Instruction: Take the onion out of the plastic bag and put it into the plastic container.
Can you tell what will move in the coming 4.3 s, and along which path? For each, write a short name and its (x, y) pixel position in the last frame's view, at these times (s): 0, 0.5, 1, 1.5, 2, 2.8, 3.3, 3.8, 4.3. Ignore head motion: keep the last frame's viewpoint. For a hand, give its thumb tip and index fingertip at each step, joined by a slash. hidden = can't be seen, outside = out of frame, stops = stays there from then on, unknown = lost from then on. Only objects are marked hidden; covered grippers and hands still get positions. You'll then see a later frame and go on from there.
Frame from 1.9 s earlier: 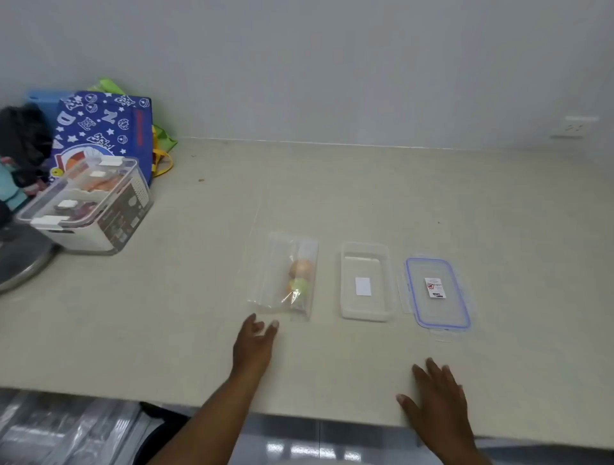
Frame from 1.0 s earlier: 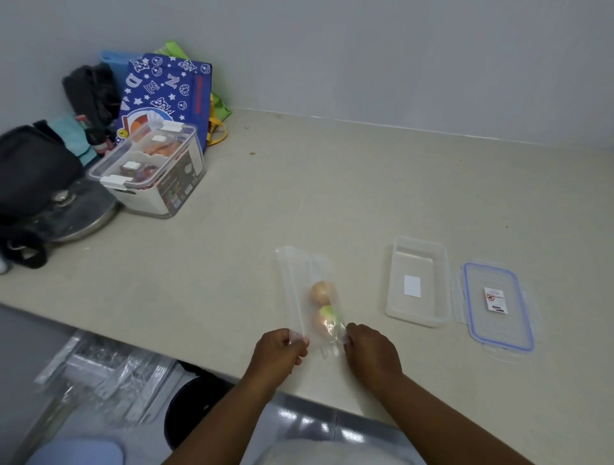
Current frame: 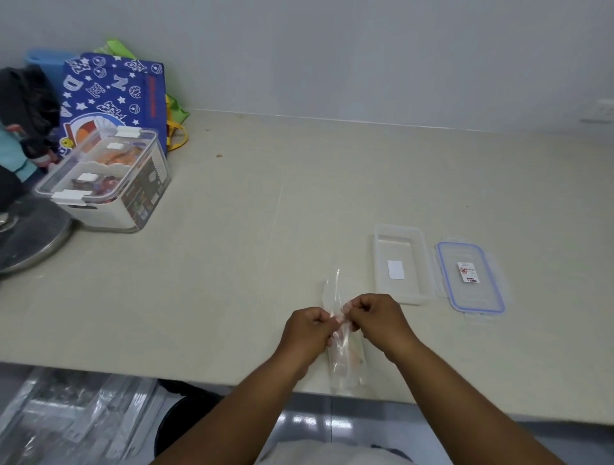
clear plastic bag: (345, 337) (332, 325) (327, 323) (334, 324) (338, 314) (335, 320) (339, 326) (350, 330) (346, 317)
yellow onion: (349, 347) (329, 308) (324, 308) (327, 310) (394, 254) (391, 275) stops
yellow onion with green patch: (351, 365) (327, 341) (331, 335) (338, 341) (339, 332) (339, 334) (334, 338) (346, 307) (394, 247)
left hand: (340, 319)/(335, 331) (281, 299)/(284, 312) (307, 294)/(306, 310) (308, 296)/(309, 311) (313, 291)/(316, 305) (316, 301)/(322, 304) (314, 305)/(320, 312) (316, 307)/(322, 313) (318, 308)/(326, 312)
right hand: (348, 311)/(344, 316) (388, 300)/(385, 310) (336, 297)/(326, 296) (331, 317)/(329, 306) (395, 263)/(391, 248) (342, 311)/(328, 308) (340, 347)/(328, 334) (353, 322)/(342, 291) (389, 250)/(400, 251)

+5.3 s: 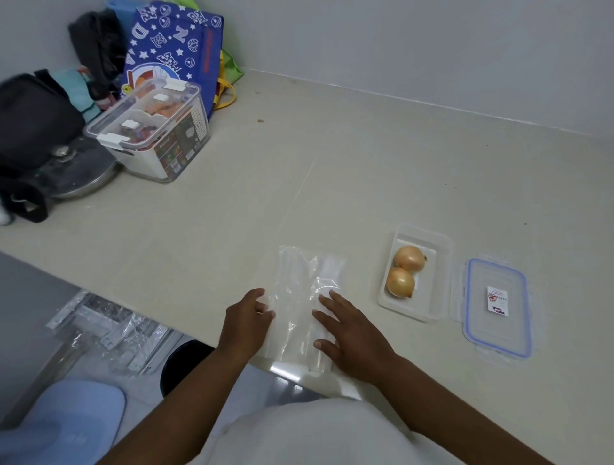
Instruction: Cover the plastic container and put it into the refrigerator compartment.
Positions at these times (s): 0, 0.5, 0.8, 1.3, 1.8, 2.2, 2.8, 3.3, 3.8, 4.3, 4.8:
clear plastic bag: (302, 307) (309, 296) (316, 258) (317, 249) stops
clear lid with blue rim: (497, 306) (497, 306) (497, 306) (497, 306) (497, 306) (497, 306) (518, 313) (472, 270) (418, 267) stops
left hand: (272, 313)/(263, 293) (286, 337)/(283, 306) (292, 294)/(290, 266) (295, 283)/(292, 255) (392, 293)/(394, 275) (506, 327)/(485, 299) (505, 305)/(476, 281) (447, 257)/(425, 239) (402, 256)/(381, 241) (402, 264)/(376, 238) (404, 265)/(387, 260)
right hand: (317, 341)/(317, 311) (321, 351)/(330, 317) (320, 304)/(332, 274) (322, 289)/(334, 261) (422, 336)/(433, 315) (536, 334)/(553, 334) (538, 329)/(553, 339) (491, 287)/(510, 289) (441, 274)/(459, 285) (443, 278)/(471, 271) (436, 280)/(453, 282)

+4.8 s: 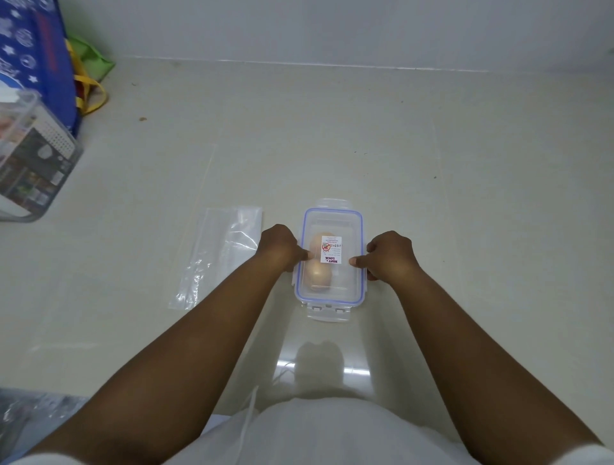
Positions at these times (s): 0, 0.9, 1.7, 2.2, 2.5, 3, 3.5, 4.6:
yellow onion: (318, 273) (318, 273) (322, 283) (342, 293) stops
yellow onion with green patch: (320, 246) (320, 246) (315, 255) (311, 288) stops
clear plastic container: (330, 261) (330, 261) (330, 268) (319, 283) stops
clear lid with blue rim: (331, 256) (331, 256) (329, 262) (318, 278) (319, 278) (319, 278) (320, 277) (323, 273)
left hand: (315, 256)/(297, 254) (310, 255)/(303, 252) (308, 273)/(302, 281) (319, 313)/(323, 328) (269, 268)/(263, 272) (280, 274)/(262, 274) (277, 274)/(269, 271) (268, 283)/(258, 286)
right hand: (348, 263)/(368, 260) (349, 260)/(361, 252) (348, 251)/(348, 240) (327, 247)/(318, 240) (356, 260)/(365, 246) (361, 283)/(381, 292) (361, 286)/(379, 289) (378, 313)/(391, 303)

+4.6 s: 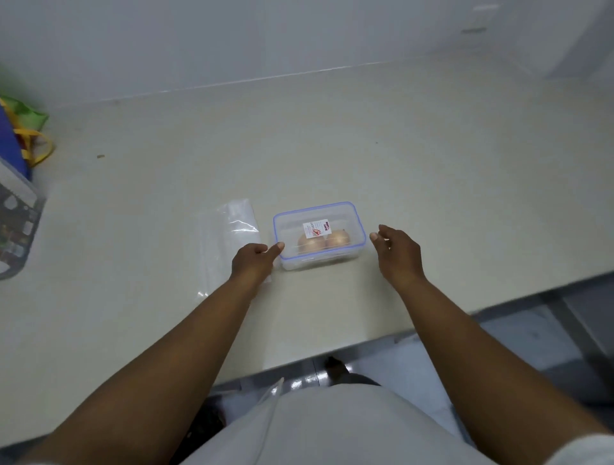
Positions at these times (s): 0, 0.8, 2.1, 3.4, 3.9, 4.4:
left hand: (282, 243)/(271, 255) outside outside unknown
right hand: (375, 235)/(380, 229) outside outside unknown

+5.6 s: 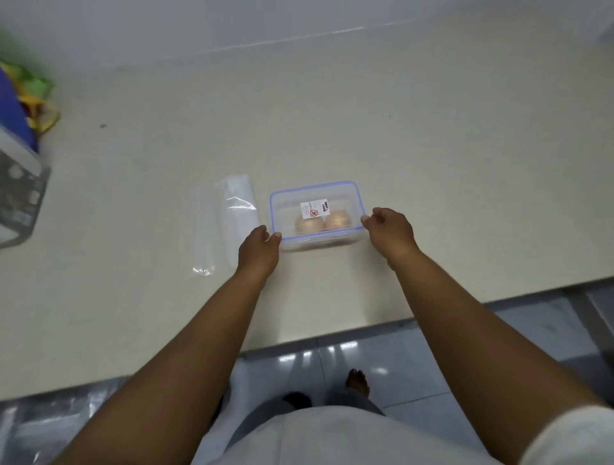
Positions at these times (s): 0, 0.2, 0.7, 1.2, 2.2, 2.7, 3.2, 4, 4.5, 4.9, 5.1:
yellow onion: (338, 221) (334, 209) (379, 257) (522, 458) outside outside outside outside stops
yellow onion with green patch: (309, 224) (305, 213) (344, 252) (487, 416) outside outside outside outside stops
clear plastic container: (318, 218) (315, 206) (359, 249) (513, 433) outside outside outside outside stops
clear lid with blue rim: (317, 210) (314, 199) (360, 242) (518, 424) outside outside outside outside stops
left hand: (277, 233)/(280, 240) (271, 224)/(280, 220) (310, 256)/(321, 250) (434, 370)/(447, 365) outside outside outside outside outside unknown
right hand: (363, 216)/(372, 212) (354, 209)/(354, 207) (405, 269)/(402, 259) outside outside outside outside outside outside unknown

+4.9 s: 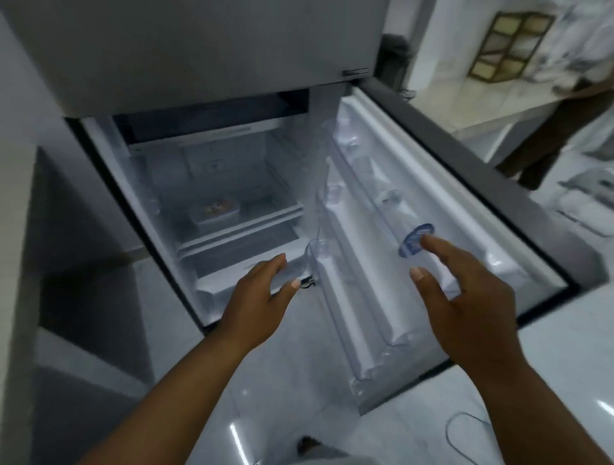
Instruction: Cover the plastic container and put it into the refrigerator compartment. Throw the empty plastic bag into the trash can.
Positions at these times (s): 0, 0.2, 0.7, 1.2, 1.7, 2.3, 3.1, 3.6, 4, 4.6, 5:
grey lower refrigerator door: (422, 244) (436, 249) (437, 255) (339, 245) (239, 220) (234, 175) (191, 182) hidden hidden hidden hidden
left hand: (305, 279)/(296, 252) (408, 249)/(398, 213) (508, 276)/(510, 230) (337, 259)/(341, 226) (174, 263)/(134, 206) (128, 179)/(68, 147) (98, 231)/(60, 225) outside outside outside outside
right hand: (431, 266)/(440, 237) (553, 255)/(576, 232) (540, 286)/(550, 264) (407, 231)/(397, 208) (218, 196)/(219, 169) (164, 183)/(162, 139) (131, 239)/(118, 201) outside outside outside outside

